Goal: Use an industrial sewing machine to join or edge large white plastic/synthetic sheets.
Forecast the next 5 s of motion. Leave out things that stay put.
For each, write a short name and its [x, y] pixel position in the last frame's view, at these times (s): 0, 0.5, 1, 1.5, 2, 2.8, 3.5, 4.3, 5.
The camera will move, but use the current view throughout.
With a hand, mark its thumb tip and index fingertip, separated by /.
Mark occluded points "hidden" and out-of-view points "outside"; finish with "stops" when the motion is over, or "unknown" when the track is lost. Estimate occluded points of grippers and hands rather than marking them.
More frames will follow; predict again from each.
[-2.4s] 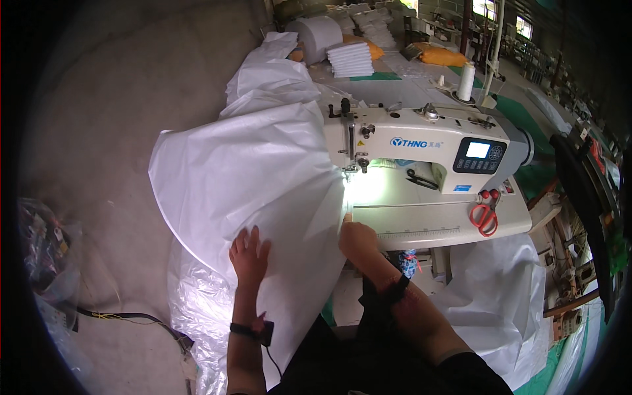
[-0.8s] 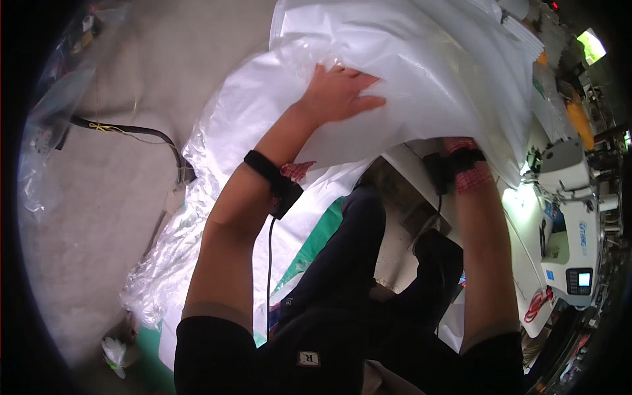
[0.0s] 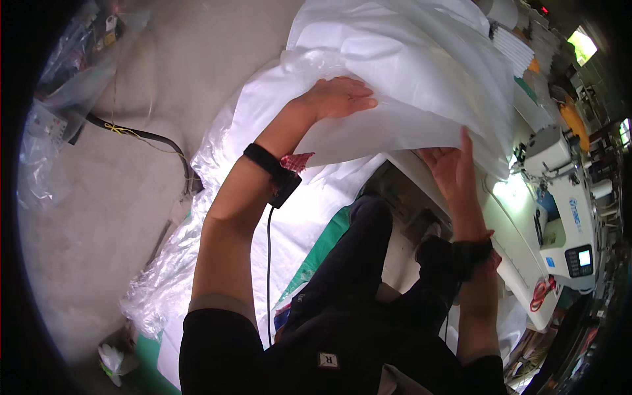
large white plastic sheet: [405, 84] [410, 130] [439, 107] [457, 132] [441, 116] [454, 130] [463, 125] [419, 92] [440, 132]
clear plastic film: [237, 133] [278, 134] [288, 106] [290, 120] [287, 128] [297, 140] [311, 138] [265, 150] [284, 152]
left hand: [377, 104]/[375, 92] [396, 126]/[392, 100] [385, 101]/[384, 89] [420, 132]/[415, 119] [443, 166]/[440, 138] [467, 201]/[463, 194] [492, 170]/[501, 150] [462, 151]/[459, 135] [440, 220]/[443, 198]
right hand: [447, 130]/[438, 119] [432, 272]/[423, 273] [423, 209]/[432, 180] [448, 294]/[452, 299] [407, 271]/[400, 265] [476, 221]/[492, 220] [494, 205]/[497, 202] [466, 223]/[462, 224] [471, 233]/[467, 227]

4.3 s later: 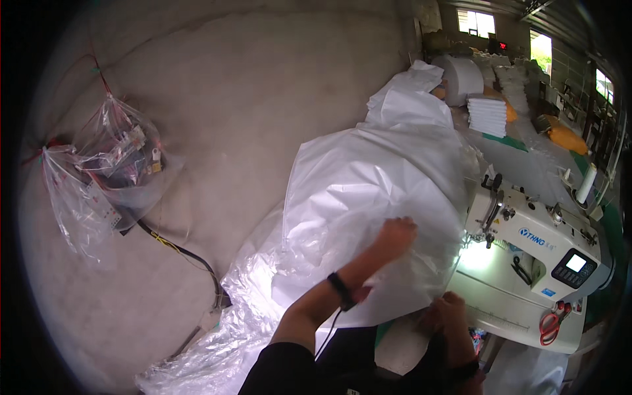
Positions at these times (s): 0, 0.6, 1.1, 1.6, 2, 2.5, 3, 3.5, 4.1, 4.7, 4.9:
large white plastic sheet: [370, 212] [382, 238] [383, 235] [379, 240] [382, 245] [390, 227] [390, 230] [390, 231] [389, 226] stops
clear plastic film: [276, 272] [301, 285] [311, 274] [304, 283] [299, 288] [303, 262] [305, 263] [314, 276] [314, 269] stops
left hand: [416, 244]/[412, 232] [400, 301]/[398, 284] [410, 333]/[403, 332] [392, 355]/[388, 350] [391, 333]/[394, 328] [374, 233]/[381, 226] [394, 242]/[393, 233] [444, 272]/[447, 268] [449, 255]/[458, 253] [426, 254]/[432, 239] [419, 252]/[421, 236]
right hand: [436, 299]/[434, 300] [441, 305]/[439, 302] [431, 309]/[420, 310] [420, 319]/[414, 312] [416, 322]/[413, 321] [408, 317]/[398, 316] [455, 291]/[461, 293] [463, 270]/[464, 267] [463, 262]/[464, 265] [458, 270]/[461, 264] [457, 272]/[463, 261]

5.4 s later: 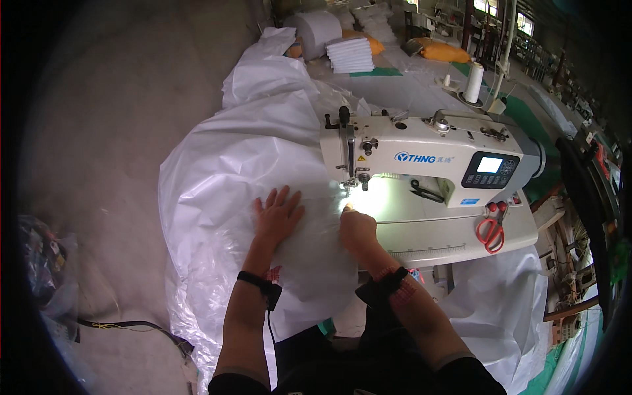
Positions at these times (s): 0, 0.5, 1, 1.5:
large white plastic sheet: [257, 207] [250, 213] [253, 206] [250, 222]
clear plastic film: [207, 286] [187, 303] [191, 268] [200, 284]
left hand: [301, 211]/[297, 194] [233, 209]/[222, 195] [238, 193]/[232, 181] [301, 281]/[296, 270]
right hand: [349, 220]/[352, 210] [348, 308]/[348, 301] [321, 329]/[322, 329] [320, 330]/[316, 326]

